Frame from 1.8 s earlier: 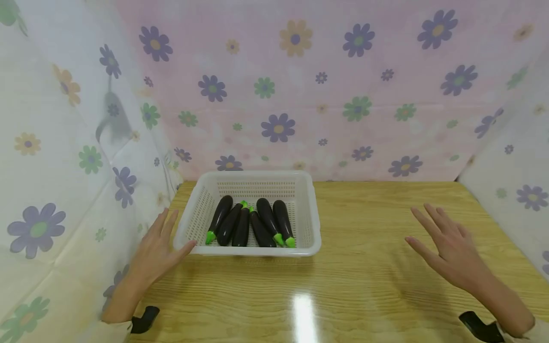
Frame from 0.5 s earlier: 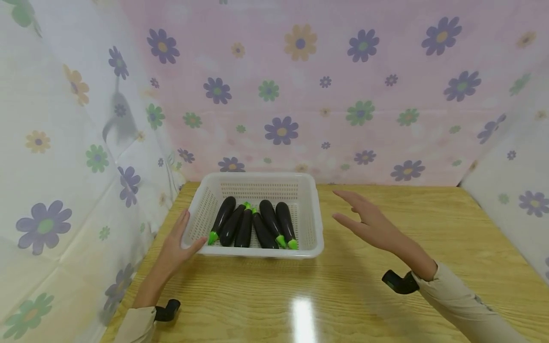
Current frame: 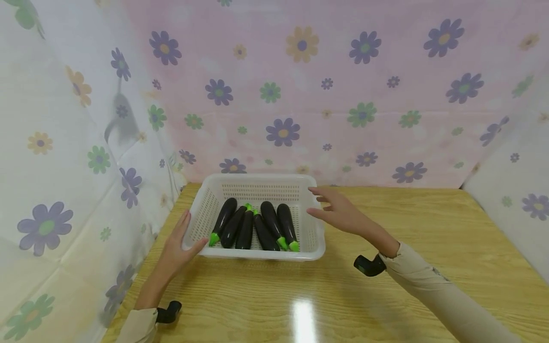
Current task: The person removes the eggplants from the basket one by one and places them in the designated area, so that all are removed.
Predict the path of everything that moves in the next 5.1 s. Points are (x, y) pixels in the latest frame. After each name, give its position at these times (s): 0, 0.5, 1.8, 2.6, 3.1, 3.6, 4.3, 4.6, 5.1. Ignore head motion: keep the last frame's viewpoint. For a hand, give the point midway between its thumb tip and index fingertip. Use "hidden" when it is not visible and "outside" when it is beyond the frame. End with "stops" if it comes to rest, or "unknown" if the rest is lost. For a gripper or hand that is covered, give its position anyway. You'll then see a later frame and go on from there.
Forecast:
dark purple eggplant with green stem: (287, 225) (287, 225) (285, 227) (283, 217) (289, 210) (296, 206) (309, 201) (315, 199) (320, 198)
right hand: (314, 199) (300, 197) (286, 218) (283, 207) (293, 193) (301, 189) (316, 184) (321, 182) (326, 181)

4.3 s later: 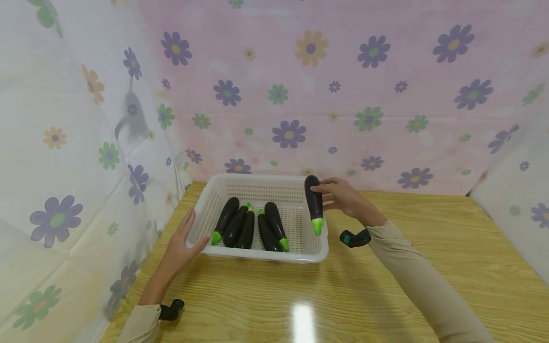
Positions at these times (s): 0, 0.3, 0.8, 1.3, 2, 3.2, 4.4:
dark purple eggplant with green stem: (314, 203) (319, 201) (324, 200) (330, 199) (334, 201) (333, 209) (331, 213)
right hand: (321, 186) (326, 185) (331, 184) (336, 184) (340, 186) (337, 196) (336, 200)

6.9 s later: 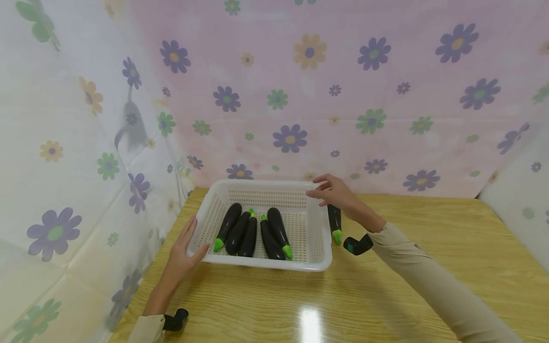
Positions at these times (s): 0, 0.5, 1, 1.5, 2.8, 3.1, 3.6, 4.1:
right hand: (316, 188) (304, 192) (296, 196) (289, 202) (282, 213) stops

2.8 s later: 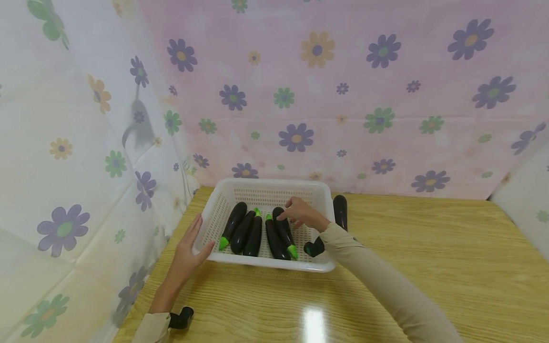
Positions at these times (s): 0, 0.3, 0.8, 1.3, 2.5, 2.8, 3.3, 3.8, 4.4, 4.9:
dark purple eggplant with green stem: (284, 231) (284, 231) (285, 230) (289, 228) (297, 218) (301, 214) (306, 209) (315, 207) (327, 206) (337, 206)
right hand: (287, 213) (287, 216) (285, 218) (288, 216) (298, 203) (303, 199) (310, 192) (320, 191) (332, 189) (342, 189)

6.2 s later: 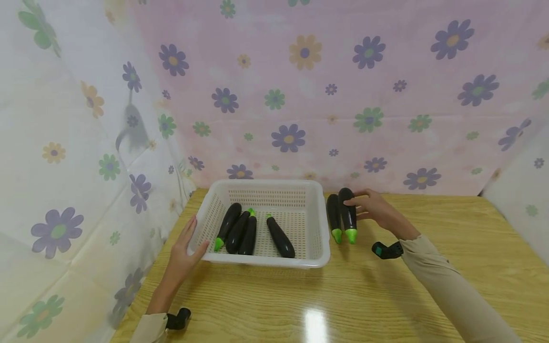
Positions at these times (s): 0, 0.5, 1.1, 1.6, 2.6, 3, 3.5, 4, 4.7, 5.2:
right hand: (355, 199) (359, 201) (362, 205) (364, 206) (367, 206) (368, 200) (361, 194) (346, 190) (327, 191) (316, 194)

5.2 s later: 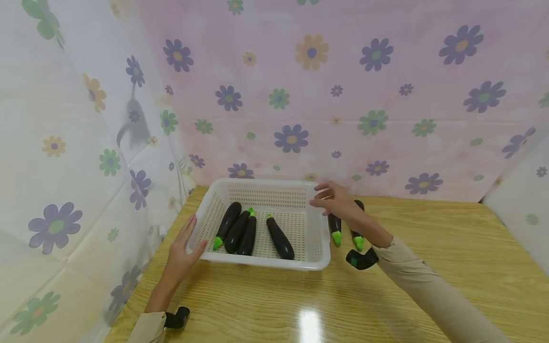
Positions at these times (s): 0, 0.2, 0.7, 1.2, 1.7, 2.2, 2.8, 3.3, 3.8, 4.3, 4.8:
dark purple eggplant with green stem: (280, 239) (280, 239) (280, 239) (280, 239) (280, 239) (280, 239) (279, 239) (279, 235) (280, 228) (279, 221) (283, 217)
right hand: (318, 196) (314, 197) (302, 202) (288, 210) (280, 216) (276, 221) (278, 234) (278, 229) (278, 221) (277, 212) (281, 208)

